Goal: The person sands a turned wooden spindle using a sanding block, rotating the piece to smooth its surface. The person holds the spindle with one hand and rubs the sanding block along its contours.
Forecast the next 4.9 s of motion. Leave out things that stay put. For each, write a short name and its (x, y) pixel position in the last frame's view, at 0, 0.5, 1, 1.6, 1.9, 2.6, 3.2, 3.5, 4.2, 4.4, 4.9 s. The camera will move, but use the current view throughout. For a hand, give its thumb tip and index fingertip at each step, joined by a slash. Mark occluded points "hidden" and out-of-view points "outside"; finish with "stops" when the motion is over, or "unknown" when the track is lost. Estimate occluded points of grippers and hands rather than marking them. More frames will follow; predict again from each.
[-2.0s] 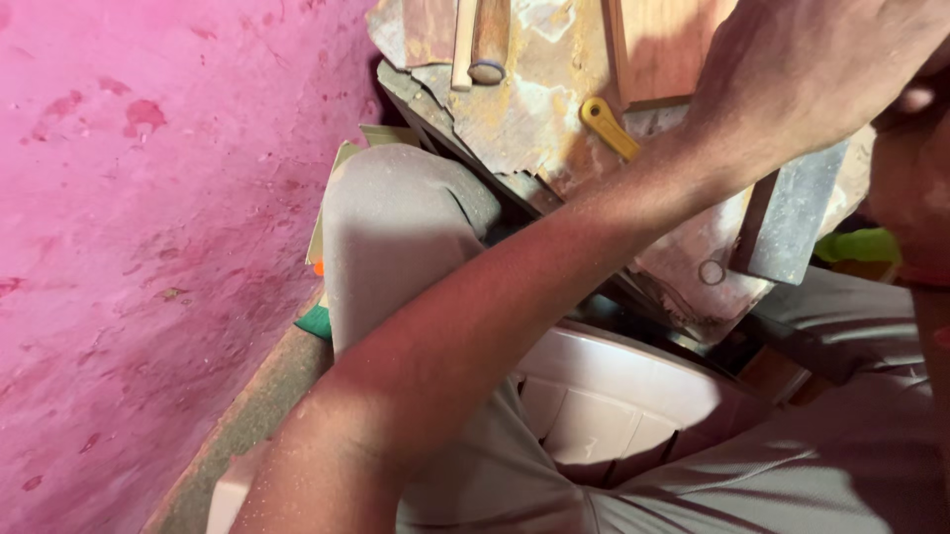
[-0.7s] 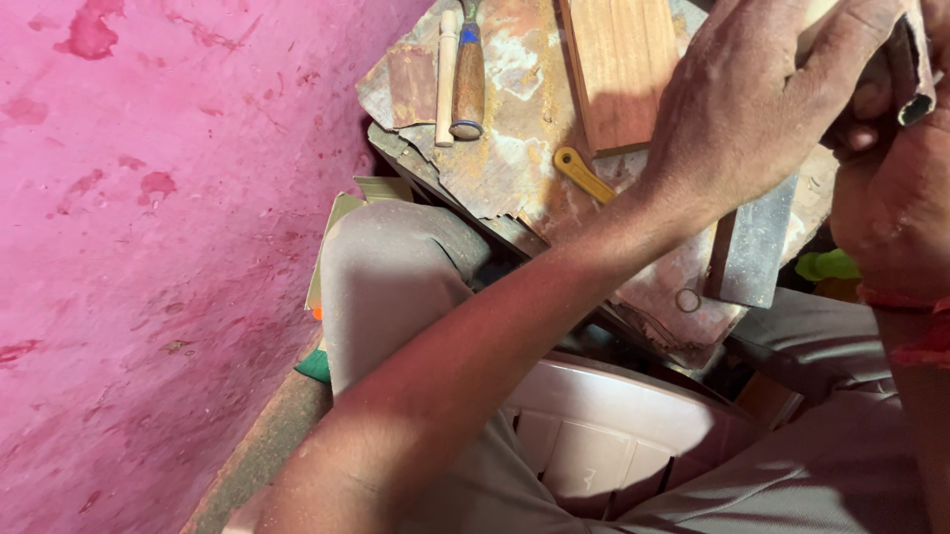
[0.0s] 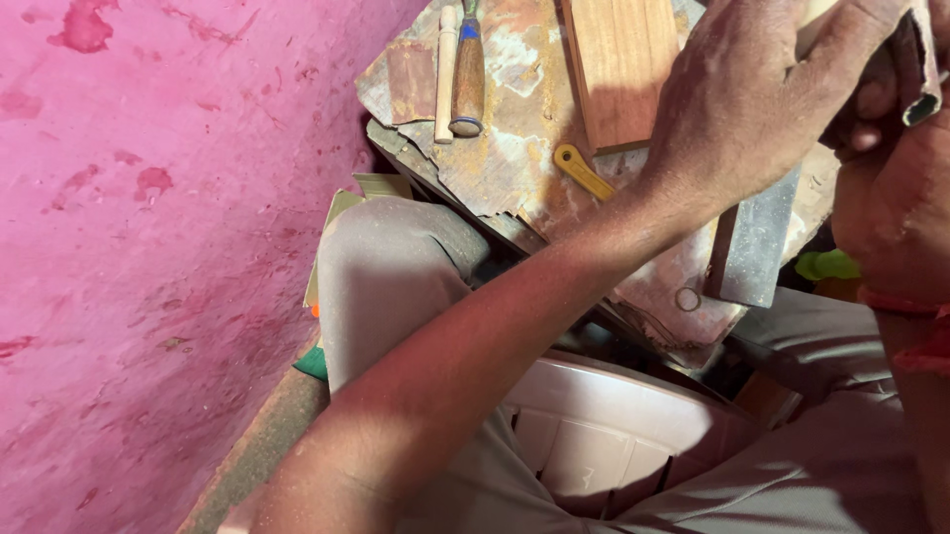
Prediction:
turned wooden spindle: (815, 18) (791, 24) (811, 23) (806, 15) (804, 14) (807, 12) (787, 12) (787, 9) (796, 0) (822, 8) outside
rolled reddish sandpaper block: (916, 62) (899, 69) (927, 65) (917, 59) (911, 62) (902, 68) (897, 65) (887, 69) (897, 61) (920, 63) (901, 67)
left hand: outside/(855, 38) outside/(846, 35) outside/(853, 31) outside/(847, 27) outside/(850, 15) outside outside/(850, 30) outside/(838, 15) outside/(856, 13) outside outside
right hand: (942, 58)/(877, 107) (937, 69)/(870, 104) (947, 52)/(876, 108) (944, 51)/(887, 109) (946, 56)/(889, 107) (932, 49)/(874, 102) (933, 50)/(880, 112) (930, 47)/(869, 101) (940, 36)/(882, 92) outside/(884, 77) outside/(879, 72)

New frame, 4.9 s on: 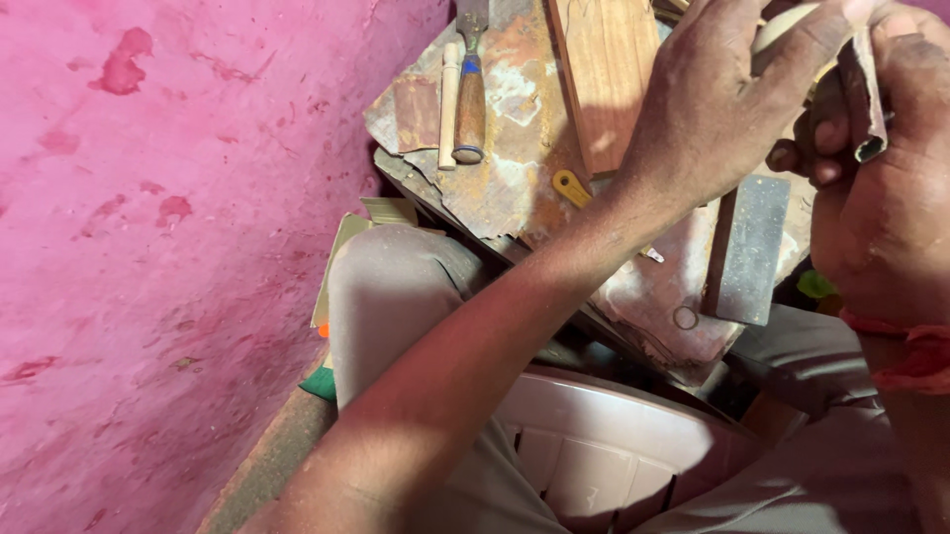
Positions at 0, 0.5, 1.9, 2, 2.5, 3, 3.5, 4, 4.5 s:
turned wooden spindle: (778, 33) (794, 43) (798, 126) (794, 130) (756, 96) (813, 77) (881, 71) (844, 76) (836, 72)
rolled reddish sandpaper block: (861, 95) (873, 95) (862, 120) (854, 121) (806, 67) outside (734, 125) (736, 86) (726, 70)
left hand: (854, 19)/(830, 3) (856, 32)/(833, 8) outside/(872, 29) (876, 4)/(867, 47) (770, 4)/(770, 15) (762, 5)/(744, 16) (782, 62)/(775, 100) (763, 15)/(779, 22) (762, 8)/(757, 31)
right hand: (907, 58)/(841, 99) (908, 52)/(839, 93) (914, 6)/outside (910, 1)/outside (777, 83)/outside (791, 87)/(788, 31) (845, 31)/(816, 51) (911, 4)/(823, 50) (908, 15)/(828, 69)

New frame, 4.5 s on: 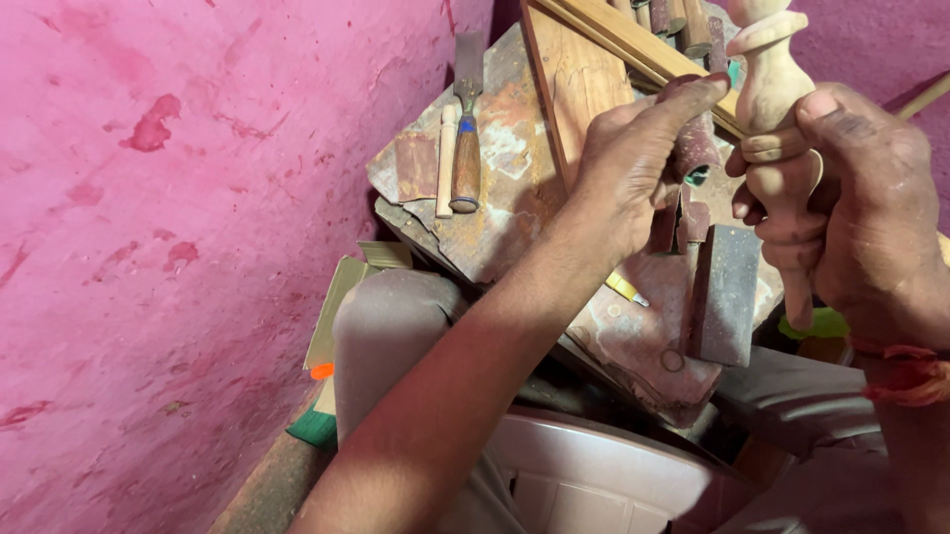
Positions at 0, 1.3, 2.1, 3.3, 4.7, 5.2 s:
turned wooden spindle: (776, 145) (802, 146) (826, 136) (788, 131) (748, 80) (747, 80)
rolled reddish sandpaper block: (690, 136) hidden hidden (705, 138) (693, 161) (687, 157)
left hand: (715, 88)/(715, 105) (725, 75)/(760, 77) (775, 81)/(768, 86) (710, 54)/(737, 76) (671, 94)/(707, 91) (668, 83)/(710, 87)
right hand: (825, 105)/(771, 141) (729, 151)/(749, 128) (756, 139)/(770, 113) (859, 104)/(759, 94) (793, 98)/(731, 104) (798, 97)/(752, 68)

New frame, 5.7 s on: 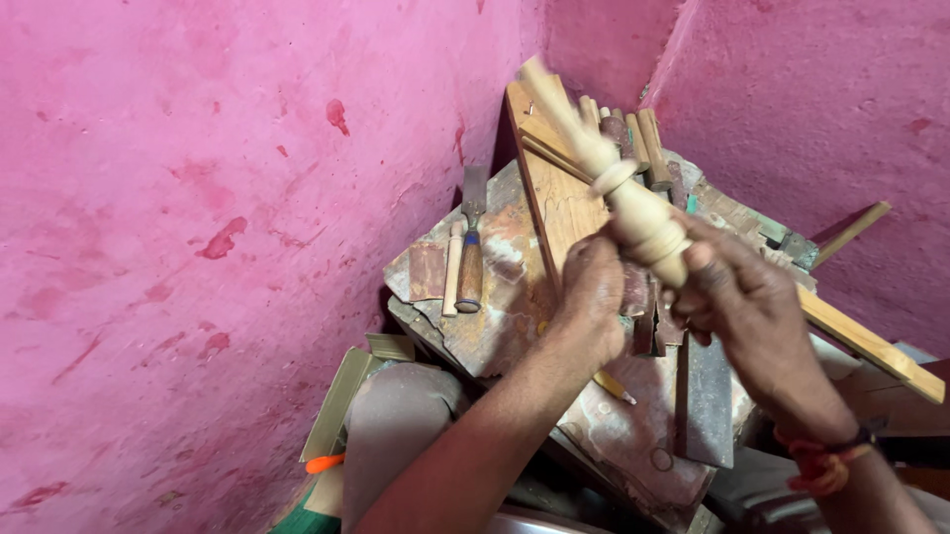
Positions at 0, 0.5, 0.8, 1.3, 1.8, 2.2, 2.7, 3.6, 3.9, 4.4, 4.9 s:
turned wooden spindle: (656, 242) (672, 237) (678, 231) (660, 242) (667, 232) (647, 260) (664, 233) (644, 237) (633, 250) (639, 242) (646, 227)
left hand: (617, 227)/(648, 235) (625, 219)/(655, 233) (629, 216)/(657, 229) (626, 228)/(655, 226) (623, 220)/(651, 222) (622, 213)/(651, 221) (621, 212)/(649, 223) (615, 206)/(643, 219) (616, 216)/(639, 214) stops
right hand: (703, 252)/(671, 224) (711, 248)/(674, 233) (716, 243)/(686, 244) (687, 265)/(685, 250) (672, 276)/(685, 247) (664, 284)/(672, 256) (682, 266)/(665, 249) (660, 268)/(657, 246) (658, 272)/(648, 252) (661, 262)/(652, 237) (672, 263)/(656, 232)

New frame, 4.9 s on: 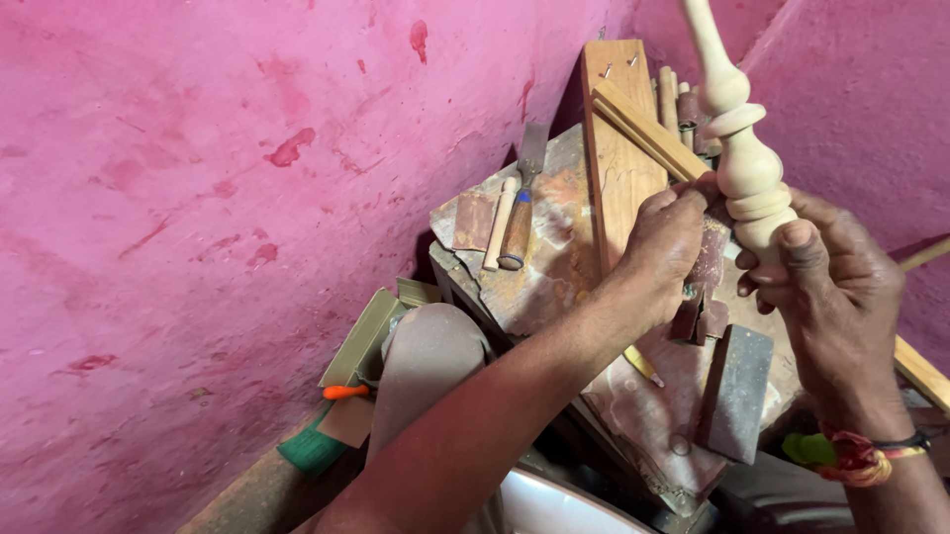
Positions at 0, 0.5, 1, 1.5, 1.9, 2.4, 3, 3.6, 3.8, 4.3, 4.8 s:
turned wooden spindle: (757, 202) (724, 222) (732, 223) (756, 209) (733, 222) (755, 198) (755, 200) (719, 226) (739, 211) (729, 214) (731, 197)
rolled reddish sandpaper block: (707, 255) (687, 269) (690, 266) (707, 251) (696, 262) (706, 243) (704, 247) (684, 252) (699, 250) (696, 262) hidden
left hand: (701, 194)/(729, 192) (707, 189)/(729, 193) (707, 189)/(725, 196) (707, 185)/(720, 195) (709, 191)/(718, 196) (708, 186)/(717, 195) (710, 184)/(722, 194) (696, 185)/(714, 192) (696, 188)/(716, 192) (679, 182)/(715, 197) (762, 179)/(739, 175)
right hand: (782, 242)/(763, 210) (781, 241)/(755, 207) (777, 252)/(753, 214) (756, 262)/(772, 218) (751, 262)/(758, 219) (753, 257)/(763, 213) (754, 258)/(763, 216) (735, 266)/(742, 219) (745, 255)/(749, 213) (739, 254)/(741, 216) (750, 251)/(755, 206)

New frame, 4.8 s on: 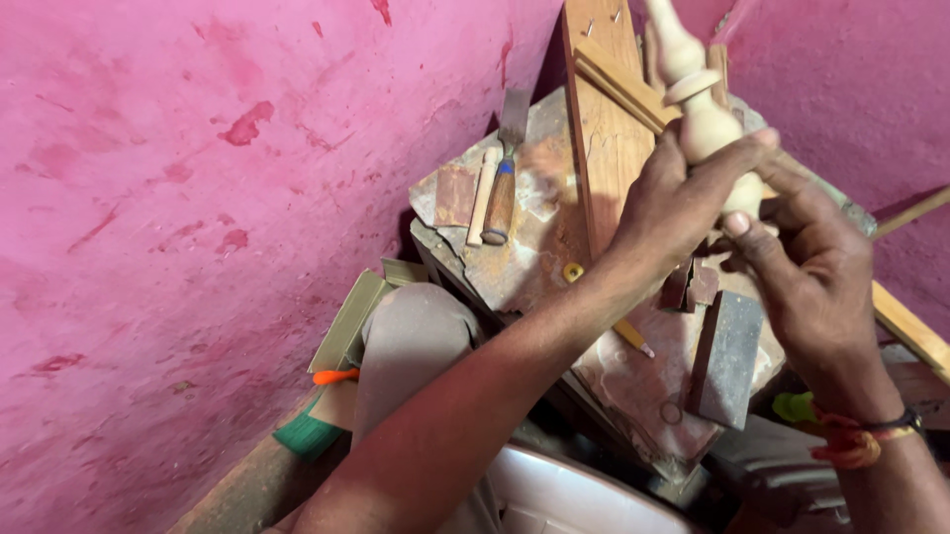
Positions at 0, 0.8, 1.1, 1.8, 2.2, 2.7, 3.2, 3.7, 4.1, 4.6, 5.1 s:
turned wooden spindle: (721, 156) (768, 192) (704, 168) (617, 281) (570, 251) (554, 201) (537, 225) (511, 253) (499, 256) (516, 185) (517, 162)
rolled reddish sandpaper block: hidden hidden (850, 224) (859, 330) (733, 385) (692, 280) (770, 194) (683, 211) (558, 250) (573, 201) (586, 190)
left hand: (754, 135)/(730, 131) (807, 168)/(810, 143) (748, 142)/(747, 146) (630, 191)/(663, 229) (554, 192)/(615, 183) (522, 173)/(561, 149) (518, 218)/(557, 185) (515, 212)/(541, 225) (521, 206)/(541, 231) (476, 113)/(526, 165) (549, 161)/(527, 144)
right hand: (743, 214)/(747, 165) (807, 200)/(784, 197) (897, 199)/(857, 176) (923, 274)/(882, 238) (787, 338)/(742, 296) (707, 247)/(686, 199) (756, 175)/(728, 162) (638, 225)/(639, 202) (519, 287)/(529, 235) (521, 226)/(535, 188) (559, 223)/(562, 166)

